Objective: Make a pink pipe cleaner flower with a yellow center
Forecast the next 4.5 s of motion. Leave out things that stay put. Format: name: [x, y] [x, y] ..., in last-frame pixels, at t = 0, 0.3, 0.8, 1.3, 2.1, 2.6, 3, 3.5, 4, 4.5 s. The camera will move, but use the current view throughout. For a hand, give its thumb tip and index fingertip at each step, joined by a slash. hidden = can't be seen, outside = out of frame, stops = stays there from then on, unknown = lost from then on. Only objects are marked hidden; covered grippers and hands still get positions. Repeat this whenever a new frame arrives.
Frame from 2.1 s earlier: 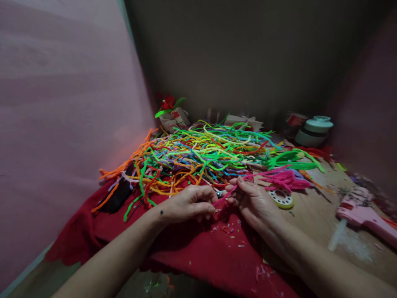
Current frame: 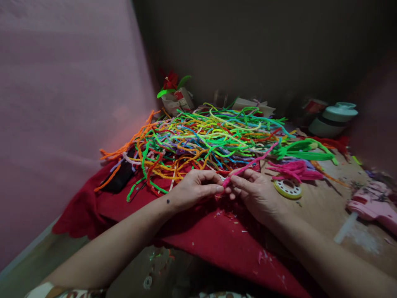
scissors with red and yellow handles: [223, 180] [223, 180] [223, 180] [216, 182] [198, 146] [200, 121] [218, 146] [222, 163] [217, 166] [195, 184]
left hand: [225, 188]/[225, 191] [226, 188]/[225, 194] [218, 182]/[219, 187] [201, 185]/[201, 185] [198, 168]/[204, 162] [201, 124]/[214, 127] [226, 174]/[222, 166] [232, 185]/[221, 175] [226, 188]/[218, 179] [182, 191]/[183, 195]
right hand: [231, 178]/[231, 177] [226, 183]/[225, 185] [228, 180]/[229, 183] [234, 181]/[238, 176] [235, 179]/[237, 177] [238, 183]/[240, 179] [240, 173]/[236, 171] [243, 170]/[239, 170] [237, 173]/[240, 174] [238, 175]/[238, 173]

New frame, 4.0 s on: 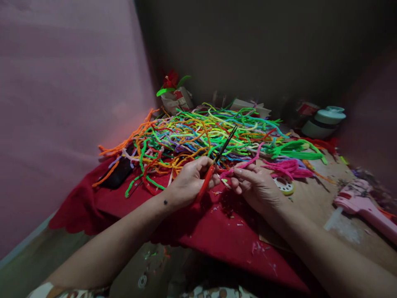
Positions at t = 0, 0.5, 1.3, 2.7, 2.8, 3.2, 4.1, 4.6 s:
scissors with red and yellow handles: [215, 162] [194, 180] [200, 187] [196, 186] [196, 187] [198, 188] [198, 191] [200, 190]
left hand: [223, 183]/[216, 174] [181, 186]/[181, 191] [188, 194]/[188, 196] [182, 194]/[184, 197] [181, 195]/[183, 197] [180, 194]/[184, 196] [183, 199]/[185, 202] [183, 199]/[187, 202]
right hand: [234, 169]/[236, 170] [235, 171]/[234, 170] [233, 173]/[233, 179] [233, 173]/[233, 176] stops

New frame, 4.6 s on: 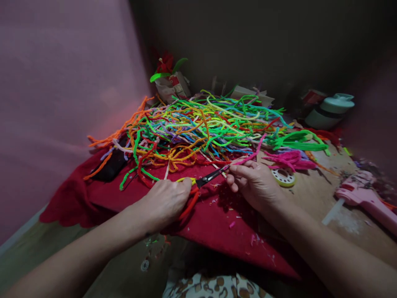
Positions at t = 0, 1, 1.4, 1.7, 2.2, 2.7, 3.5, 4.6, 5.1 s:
pink pipe cleaner: [247, 158] [243, 162] [248, 163] [240, 161] [243, 158] [247, 154] [263, 146] [285, 140] [279, 144]
scissors with red and yellow handles: [198, 183] [196, 151] [209, 165] [211, 167] [210, 161] [215, 154] [232, 148] [227, 161] [226, 162]
left hand: [180, 192]/[185, 194] [209, 175]/[206, 174] [221, 185]/[215, 186] [223, 188]/[220, 187] [221, 181]/[218, 185] [224, 177]/[223, 180] [239, 168]/[232, 172] [212, 169]/[215, 169] [210, 165]/[213, 169]
right hand: [230, 166]/[231, 168] [229, 172]/[230, 171] [228, 174]/[229, 173] [222, 176]/[223, 176] [226, 169]/[227, 172] [230, 167]/[232, 166] [250, 157]/[253, 157] [261, 149]/[264, 149] [262, 148]/[268, 153]

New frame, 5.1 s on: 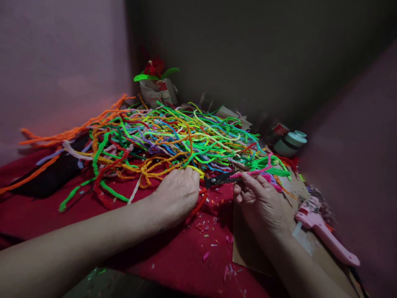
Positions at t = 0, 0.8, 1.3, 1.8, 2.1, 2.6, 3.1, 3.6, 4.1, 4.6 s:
right hand: [243, 174]/[248, 179] [240, 176]/[243, 178] [238, 178]/[243, 181] [240, 175]/[241, 176] [241, 175]/[239, 176] [239, 176]/[239, 179] [239, 177]/[241, 180] [239, 177]/[242, 180] [239, 176]/[240, 181] [237, 179]/[241, 184]

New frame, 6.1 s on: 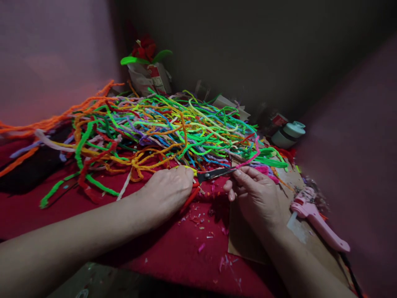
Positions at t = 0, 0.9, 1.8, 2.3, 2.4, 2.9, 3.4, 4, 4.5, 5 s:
pink pipe cleaner: [248, 162] [252, 164] [252, 165] [246, 169] [246, 169] [248, 169] [256, 167] [254, 167] [249, 167] [249, 167]
scissors with red and yellow handles: [200, 177] [187, 174] [203, 176] [186, 178] [186, 178] [190, 170] [201, 172] [204, 175] stops
left hand: [182, 181]/[183, 186] [170, 176]/[168, 178] [208, 191]/[200, 201] [178, 179]/[179, 178] [178, 180]/[179, 179] [185, 177]/[182, 177] [184, 187]/[193, 177] [186, 184]/[192, 183] stops
right hand: [235, 171]/[237, 176] [235, 172]/[239, 172] [229, 174]/[226, 182] [231, 174]/[233, 175] [232, 174]/[233, 175] [234, 174]/[234, 177] [238, 169]/[237, 171] [237, 169]/[236, 173] [234, 173]/[236, 176] [234, 174]/[236, 177]

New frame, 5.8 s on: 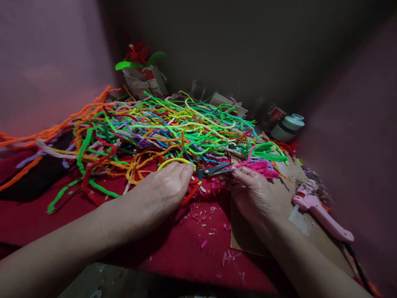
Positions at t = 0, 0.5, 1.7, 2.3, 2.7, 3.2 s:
pink pipe cleaner: [245, 163] [242, 165] [251, 161] [255, 169] [252, 157] [243, 163]
scissors with red and yellow handles: [199, 174] [198, 174] [177, 165] [202, 186] stops
left hand: [182, 184]/[192, 182] [179, 182]/[191, 181] [161, 177]/[165, 179] [210, 186]/[207, 194] [188, 186]/[185, 194] [179, 195]/[185, 188]
right hand: [232, 170]/[234, 171] [230, 174]/[230, 173] [238, 164]/[238, 163] [238, 172]/[234, 174] [242, 160]/[238, 162] [246, 162]/[245, 162]

